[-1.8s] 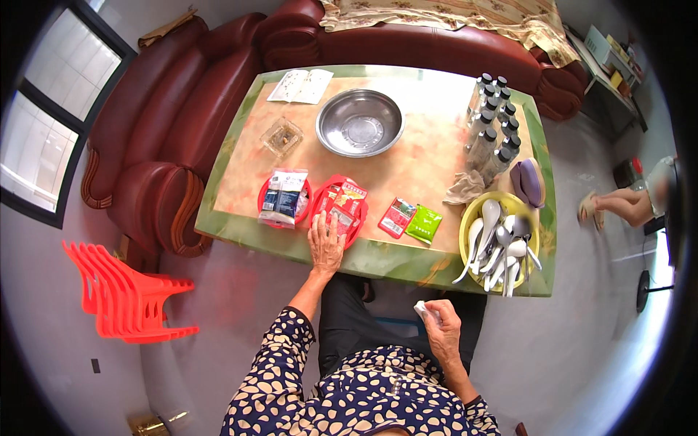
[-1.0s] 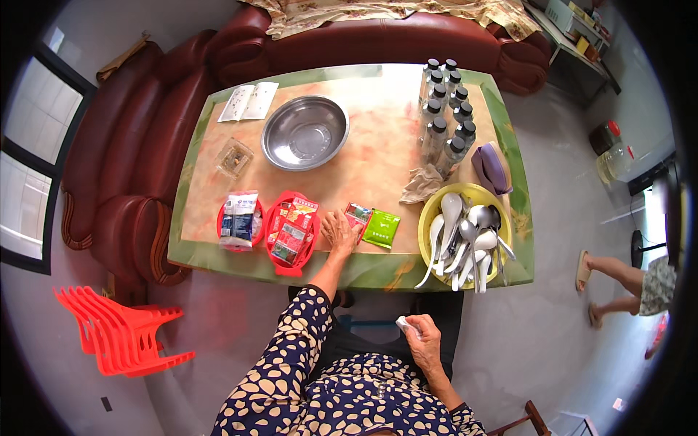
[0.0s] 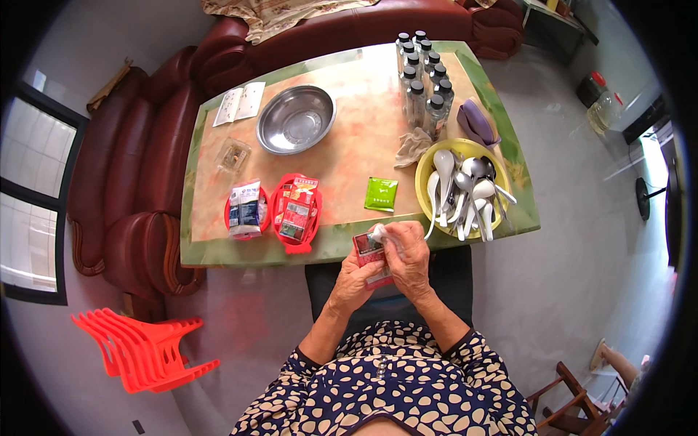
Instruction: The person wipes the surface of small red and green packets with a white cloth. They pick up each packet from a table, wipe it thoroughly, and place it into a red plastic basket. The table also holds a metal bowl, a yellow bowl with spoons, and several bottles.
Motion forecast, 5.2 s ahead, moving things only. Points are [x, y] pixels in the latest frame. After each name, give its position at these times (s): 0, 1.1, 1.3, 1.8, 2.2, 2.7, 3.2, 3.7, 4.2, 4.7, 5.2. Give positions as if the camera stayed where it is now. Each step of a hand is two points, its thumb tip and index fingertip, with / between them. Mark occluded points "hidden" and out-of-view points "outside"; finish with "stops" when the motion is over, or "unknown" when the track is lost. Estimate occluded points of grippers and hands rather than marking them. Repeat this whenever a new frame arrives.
small red packet: [372, 258] [373, 269] [369, 263] [372, 249] [369, 258] [372, 274] [369, 262] [365, 257] [368, 272] [352, 262] [368, 266]
small white cloth: [378, 232] [382, 236] [374, 265] [353, 259] [354, 267] [378, 243] [363, 284] [347, 270] [371, 239] [356, 286] [394, 261]
left hand: [382, 263]/[378, 231] [383, 279]/[380, 240] [374, 278]/[372, 231] [371, 284]/[376, 238] [344, 259]/[373, 236] [351, 253]/[373, 238] [348, 252]/[369, 235] [328, 250]/[363, 234] [344, 255]/[366, 239] [328, 251]/[349, 239] [355, 257]/[352, 243]
right hand: [387, 243]/[387, 229] [387, 249]/[387, 239] [382, 272]/[380, 264] [367, 264]/[363, 254] [366, 281]/[355, 272] [389, 254]/[384, 241] [374, 293]/[367, 283] [357, 286]/[348, 275] [380, 251]/[376, 239] [368, 291]/[361, 283] [382, 262]/[379, 250]

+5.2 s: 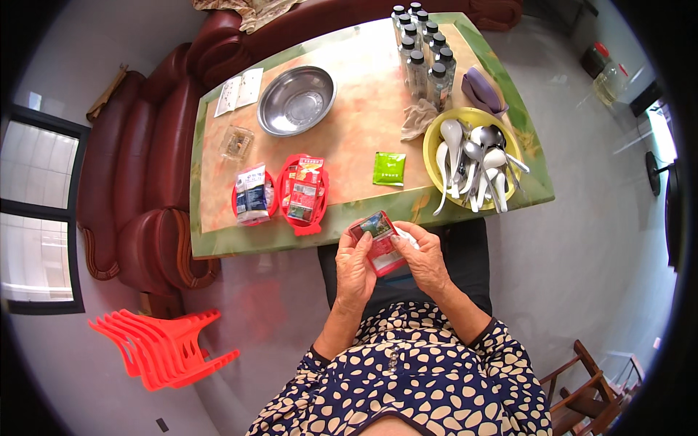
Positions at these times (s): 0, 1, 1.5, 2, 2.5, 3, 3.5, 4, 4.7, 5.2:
small red packet: [380, 243] [369, 231] [371, 241] [370, 226] [374, 250] [374, 235] [376, 258] [369, 243] [372, 234] [374, 231]
small white cloth: [406, 237] [355, 233] [389, 239] [362, 232] [386, 245] [359, 244] [366, 225] [378, 220] [366, 250] [354, 243]
left hand: [365, 234]/[362, 220] [346, 236]/[376, 217] [354, 233]/[371, 215] [355, 234]/[379, 221] [349, 231]/[380, 220] [337, 229]/[385, 221] [351, 229]/[380, 217] [352, 232]/[365, 216] [349, 233]/[377, 217] [344, 235]/[379, 221]
right hand: [393, 238]/[390, 226] [369, 239]/[364, 228] [395, 255]/[392, 241] [373, 248]/[368, 235] [397, 255]/[388, 242] [373, 260]/[362, 249] [380, 235]/[370, 222] [392, 230]/[382, 216] [381, 258]/[368, 249] [364, 258]/[352, 238]

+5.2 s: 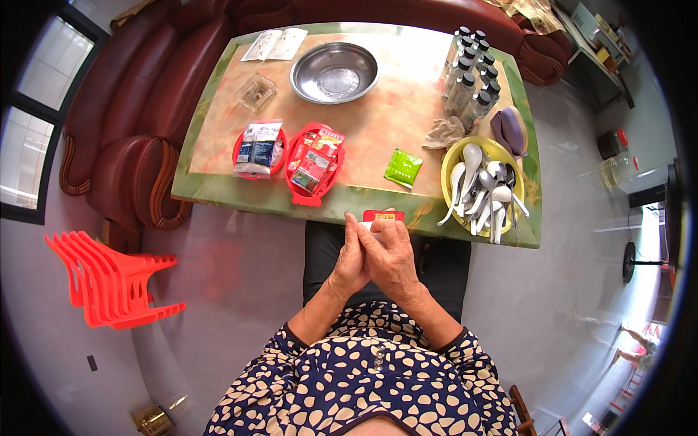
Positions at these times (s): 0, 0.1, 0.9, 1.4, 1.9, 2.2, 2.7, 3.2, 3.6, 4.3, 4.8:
small red packet: [384, 221] [374, 246] [363, 237] [344, 221] [361, 235] [373, 242] [372, 242] [367, 240] [359, 229] [305, 152] [314, 143]
small white cloth: [364, 227] [373, 212] [369, 205] [381, 224] [370, 251] [370, 218] [376, 218] [370, 227] [346, 247] [365, 267] [368, 266]
left hand: [354, 216]/[391, 213] [361, 218]/[392, 216] [353, 216]/[383, 208] [340, 215]/[345, 201] [350, 226]/[357, 215] [372, 247]/[372, 226] [372, 253]/[374, 225] [341, 227]/[363, 219] [336, 225]/[356, 218] [299, 148]/[292, 143] [315, 149]/[298, 141]
right hand: [369, 244]/[364, 221] [378, 233]/[376, 212] [377, 224]/[371, 205] [388, 238]/[386, 223] [379, 262]/[373, 247] [377, 234]/[374, 217] [380, 237]/[381, 214] [379, 244]/[373, 225] [357, 265]/[347, 247] [374, 274]/[367, 267] [377, 273]/[371, 265]

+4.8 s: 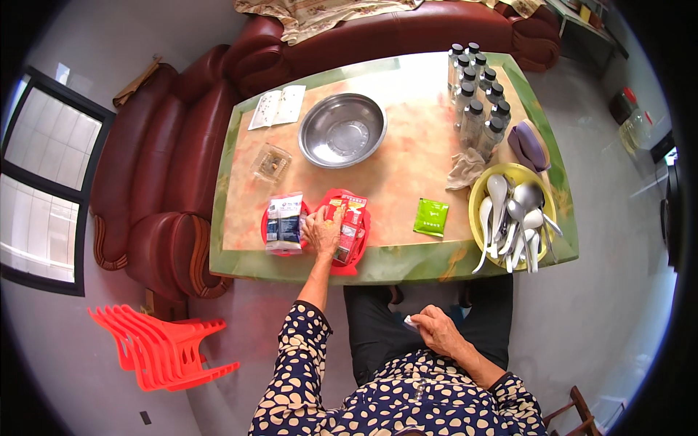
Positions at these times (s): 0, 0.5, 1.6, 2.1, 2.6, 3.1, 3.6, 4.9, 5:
small green packet: [431, 217] [431, 217] [426, 260] [439, 295] [430, 293] [430, 292] [428, 295] stops
small white cloth: [410, 322] [420, 316] [449, 290] [446, 261] [449, 277] [460, 278] [461, 293] [444, 300] [467, 285]
left hand: [340, 213]/[322, 207] [425, 223]/[402, 207] [428, 262]/[427, 250] [427, 280]/[448, 265] [422, 286]/[435, 265] [414, 283]/[431, 263] [408, 286]/[424, 264] [399, 284]/[419, 261] [406, 285]/[422, 263]
right hand: [420, 326]/[412, 320] [429, 324]/[423, 316] [456, 300]/[454, 288] [447, 279]/[451, 258] [454, 292]/[459, 273] [458, 296]/[463, 281] [465, 305]/[461, 291] [453, 312]/[448, 302] [470, 300]/[473, 286]

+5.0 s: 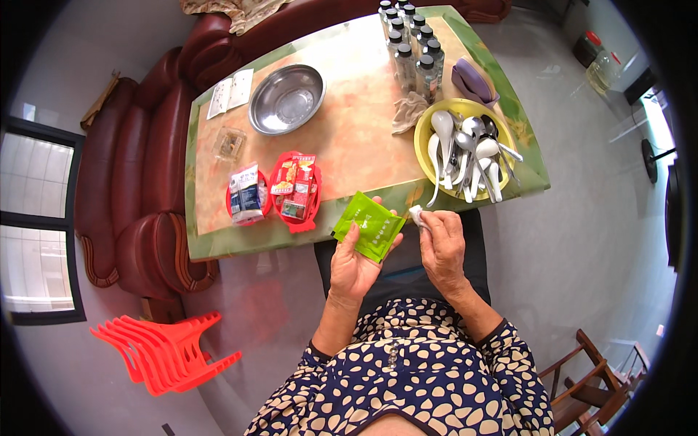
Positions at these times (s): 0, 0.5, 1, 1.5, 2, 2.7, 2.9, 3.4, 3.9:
small green packet: [369, 227] [382, 234] [380, 228] [366, 220] [379, 238] [378, 226] [381, 234] [367, 221] [366, 225]
small white cloth: [417, 215] [401, 198] [397, 217] [366, 226] [379, 202] [387, 229] [387, 196] [391, 215] [382, 213]
left hand: [351, 222]/[366, 200] [360, 227]/[382, 208] [362, 223]/[370, 209] [350, 224]/[363, 205] [354, 225]/[379, 204] [365, 223]/[375, 200] [360, 223]/[382, 205] [361, 220]/[367, 197] [362, 226]/[367, 203]
right hand: [425, 231]/[422, 214] [408, 211]/[406, 196] [397, 230]/[396, 214] [375, 237]/[371, 222] [391, 219]/[382, 201] [401, 243]/[389, 230] [397, 215]/[389, 196] [400, 232]/[397, 212] [396, 221]/[389, 206]

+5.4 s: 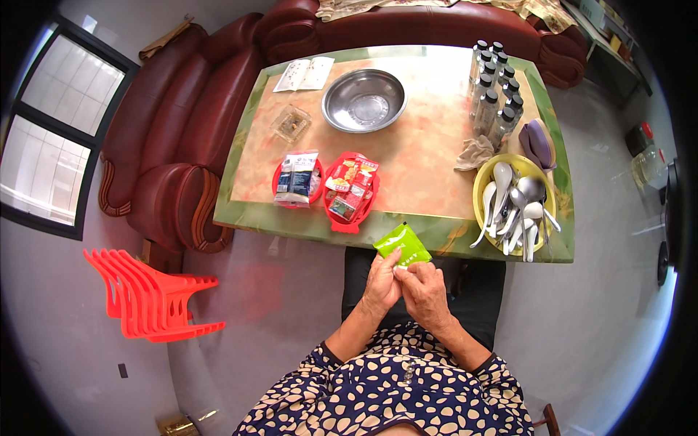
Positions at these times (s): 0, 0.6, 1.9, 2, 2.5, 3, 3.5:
small green packet: [402, 249] [343, 197] [343, 185] stops
small white cloth: [398, 269] [405, 288] [412, 285] [411, 285] [413, 287] [398, 238] [377, 232]
left hand: [399, 250]/[402, 236] [338, 196]/[327, 189] [377, 208]/[361, 175] [374, 210]/[358, 175] [376, 203]/[352, 170] [272, 209]/[268, 211] [283, 197]/[288, 195]
right hand: [405, 284]/[398, 272] [414, 294]/[409, 288] [419, 292]/[415, 286] [418, 292]/[414, 286] [421, 293]/[417, 287] [399, 225]/[400, 227] [376, 213]/[376, 222]

